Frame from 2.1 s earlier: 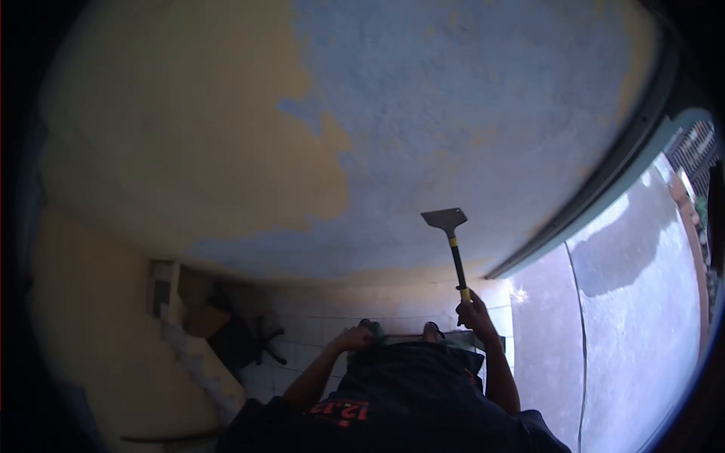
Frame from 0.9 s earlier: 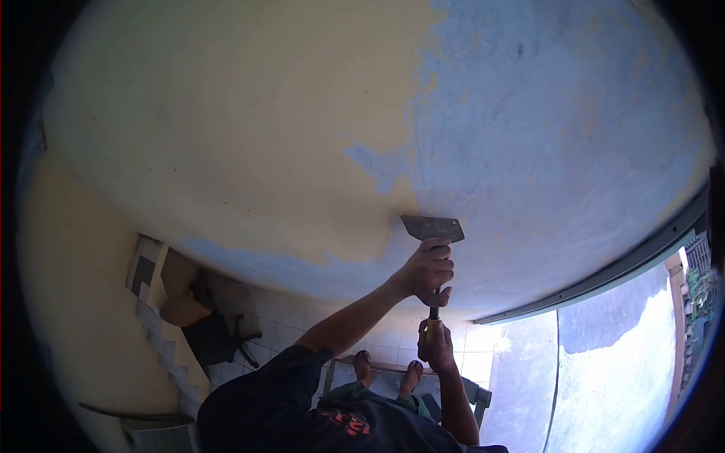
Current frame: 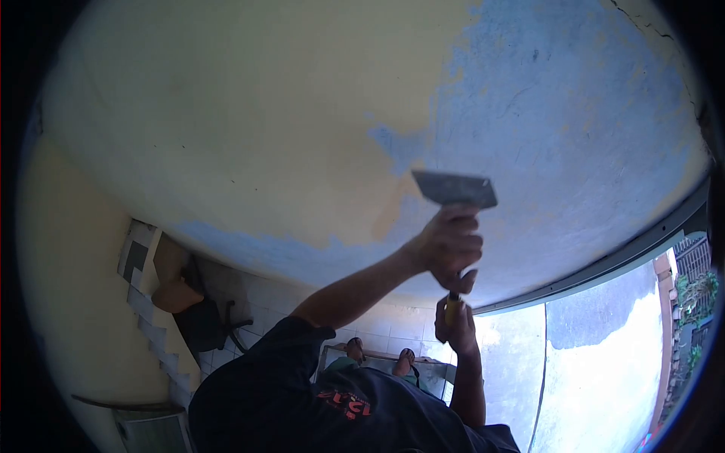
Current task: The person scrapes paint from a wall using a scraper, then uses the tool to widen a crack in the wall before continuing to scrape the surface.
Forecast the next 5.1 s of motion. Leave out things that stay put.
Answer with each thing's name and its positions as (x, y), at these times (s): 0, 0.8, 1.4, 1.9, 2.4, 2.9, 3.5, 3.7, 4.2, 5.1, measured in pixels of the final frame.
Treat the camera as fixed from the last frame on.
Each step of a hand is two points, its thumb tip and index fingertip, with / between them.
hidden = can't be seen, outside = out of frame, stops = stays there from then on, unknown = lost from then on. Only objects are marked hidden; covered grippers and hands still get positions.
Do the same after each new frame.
paint scraper with black and yellow handle: (455, 251) (454, 251) (455, 260) (455, 235) (455, 258) (450, 250) (439, 258) (443, 229) (431, 271) (435, 267)
left hand: (469, 271)/(459, 258) (468, 262)/(456, 250) (466, 265)/(459, 258) (467, 244)/(459, 233) (468, 265)/(460, 256) (462, 264)/(452, 253) (452, 262)/(442, 253) (460, 238)/(448, 226) (445, 274)/(438, 267) (447, 269)/(441, 262)
right hand: (464, 300)/(439, 316) (461, 292)/(439, 314) (460, 299)/(441, 320) (462, 280)/(440, 297) (460, 297)/(441, 311) (457, 298)/(434, 316) (445, 293)/(424, 309) (449, 273)/(425, 292) (430, 304)/(410, 317) (434, 299)/(414, 312)

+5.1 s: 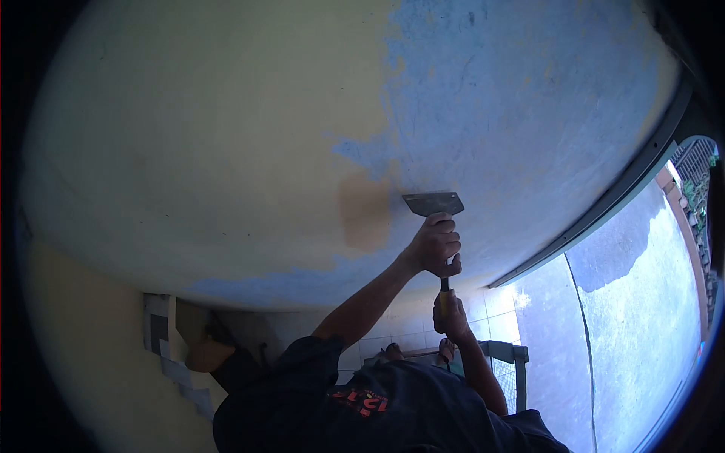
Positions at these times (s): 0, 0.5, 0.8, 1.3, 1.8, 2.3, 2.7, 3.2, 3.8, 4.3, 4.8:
paint scraper with black and yellow handle: (443, 258) (443, 227) (443, 255) (440, 224) (440, 244) (450, 253) (452, 206) (444, 272) (441, 264) (435, 254) (439, 247)
left hand: (455, 257)/(447, 252) (459, 232)/(446, 225) (456, 253)/(447, 248) (454, 228)/(441, 217) (452, 245)/(443, 237) (463, 259)/(453, 247) (469, 211)/(452, 196) (454, 277)/(446, 269) (454, 267)/(443, 258) (449, 258)/(436, 249) (452, 250)/(439, 241)
right hand: (452, 289)/(437, 307) (458, 269)/(441, 290) (456, 287)/(442, 307) (459, 265)/(439, 292) (455, 281)/(438, 302) (465, 290)/(445, 315) (473, 250)/(454, 275) (456, 306)/(442, 326) (456, 295)/(441, 316) (453, 288)/(437, 313) (454, 283)/(439, 305)

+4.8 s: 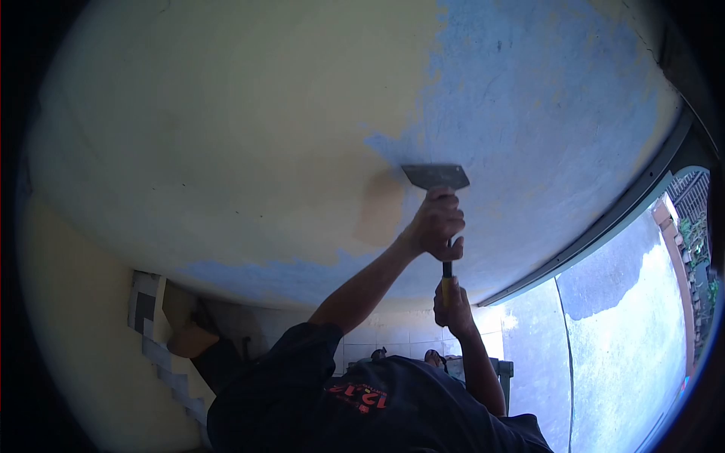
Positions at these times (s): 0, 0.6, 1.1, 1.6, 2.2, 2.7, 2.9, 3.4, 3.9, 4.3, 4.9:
paint scraper with black and yellow handle: (445, 240) (437, 261) (447, 264) (453, 253) (466, 221) (473, 226) (470, 226) (472, 228) (500, 166) (487, 217) (511, 145)
left hand: (458, 242)/(447, 233) (449, 259)/(439, 257) (463, 258)/(452, 261) (468, 249)/(458, 246) (481, 225)/(470, 218) (487, 222)/(476, 217) (485, 223)/(475, 219) (491, 229)/(477, 219) (520, 150)/(501, 140) (502, 217)/(491, 205) (531, 139)/(512, 125)
right hand: (456, 277)/(439, 298) (451, 297)/(436, 307) (453, 293)/(439, 312) (463, 287)/(444, 305) (478, 279)/(446, 289) (484, 277)/(463, 297) (482, 276)/(461, 300) (487, 275)/(466, 302) (523, 229)/(495, 267) (503, 274)/(482, 306) (531, 212)/(505, 251)

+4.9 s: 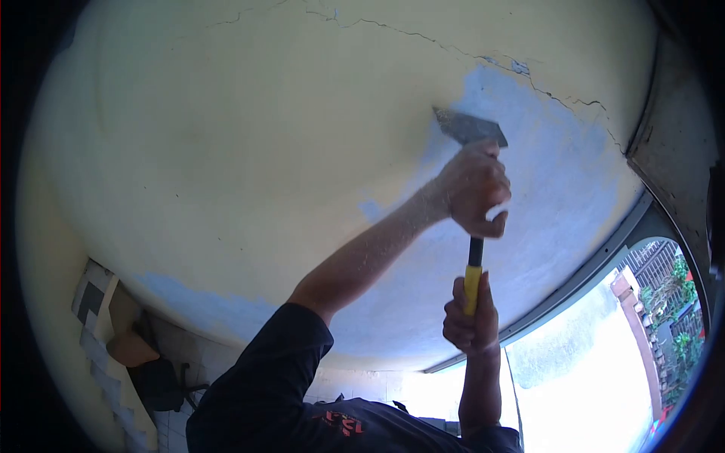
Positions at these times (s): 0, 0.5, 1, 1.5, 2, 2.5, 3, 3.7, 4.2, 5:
paint scraper with black and yellow handle: (478, 220) (456, 275) (474, 223) (477, 245) (483, 213) (504, 209) (508, 190) (438, 288) (452, 244) (440, 281)
left hand: (494, 216)/(482, 204) (471, 275)/(463, 264) (496, 225)/(478, 214) (489, 246)/(482, 233) (504, 213)/(487, 204) (520, 201)/(508, 191) (528, 181)/(511, 169) (453, 288)/(443, 279) (472, 246)/(456, 236) (456, 281)/(447, 270)
right hand: (488, 272)/(465, 300) (465, 322)/(442, 347) (485, 276)/(461, 304) (486, 299)/(461, 327) (493, 270)/(468, 299) (515, 271)/(488, 302) (520, 249)/(497, 280) (445, 332)/(423, 355) (461, 295)/(436, 322) (450, 325)/(428, 349)

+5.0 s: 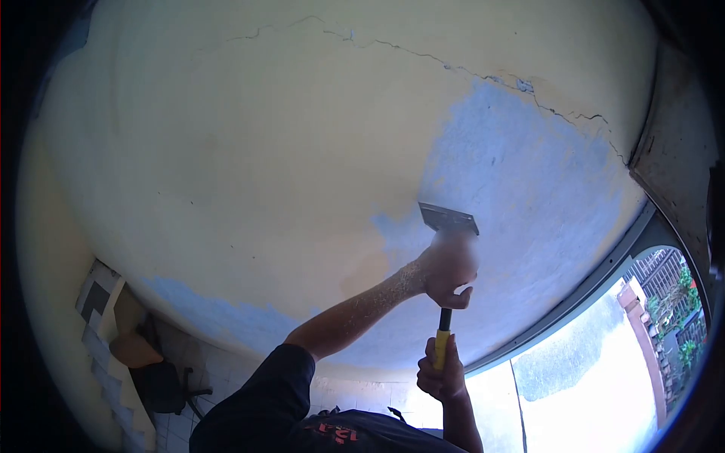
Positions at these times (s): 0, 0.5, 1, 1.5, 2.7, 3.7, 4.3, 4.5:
paint scraper with black and yellow handle: (446, 292) (468, 243) (462, 283) (466, 265) (451, 287) (448, 285) (445, 297) (446, 295)
left hand: (462, 292)/(453, 282) (492, 246)/(472, 234) (481, 286)/(468, 273) (482, 266)/(470, 255) (470, 290)/(456, 282) (466, 286)/(452, 277) (462, 295)/(451, 288) (460, 294)/(452, 286)
right hand: (455, 334)/(434, 358) (477, 292)/(453, 318) (466, 330)/(445, 354) (473, 311)/(451, 336) (458, 329)/(437, 350) (456, 326)/(435, 348) (453, 334)/(435, 356) unknown

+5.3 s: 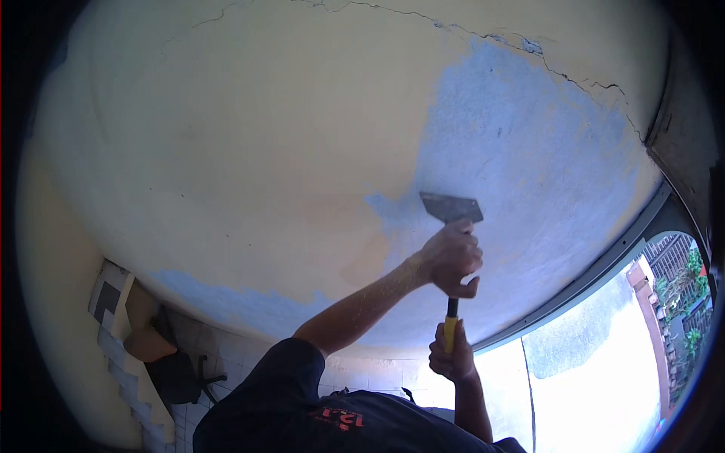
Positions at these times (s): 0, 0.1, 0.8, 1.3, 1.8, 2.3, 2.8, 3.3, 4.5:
paint scraper with black and yellow handle: (454, 279) (451, 286) (460, 274) (456, 288) (458, 285) (451, 281) (450, 288) (449, 293) (449, 297)
left hand: (473, 280)/(459, 270) (469, 286)/(457, 277) (478, 276)/(464, 266) (473, 284)/(461, 276) (472, 284)/(462, 275) (470, 280)/(457, 272) (468, 284)/(455, 275) (465, 290)/(453, 282) (461, 294)/(452, 286)

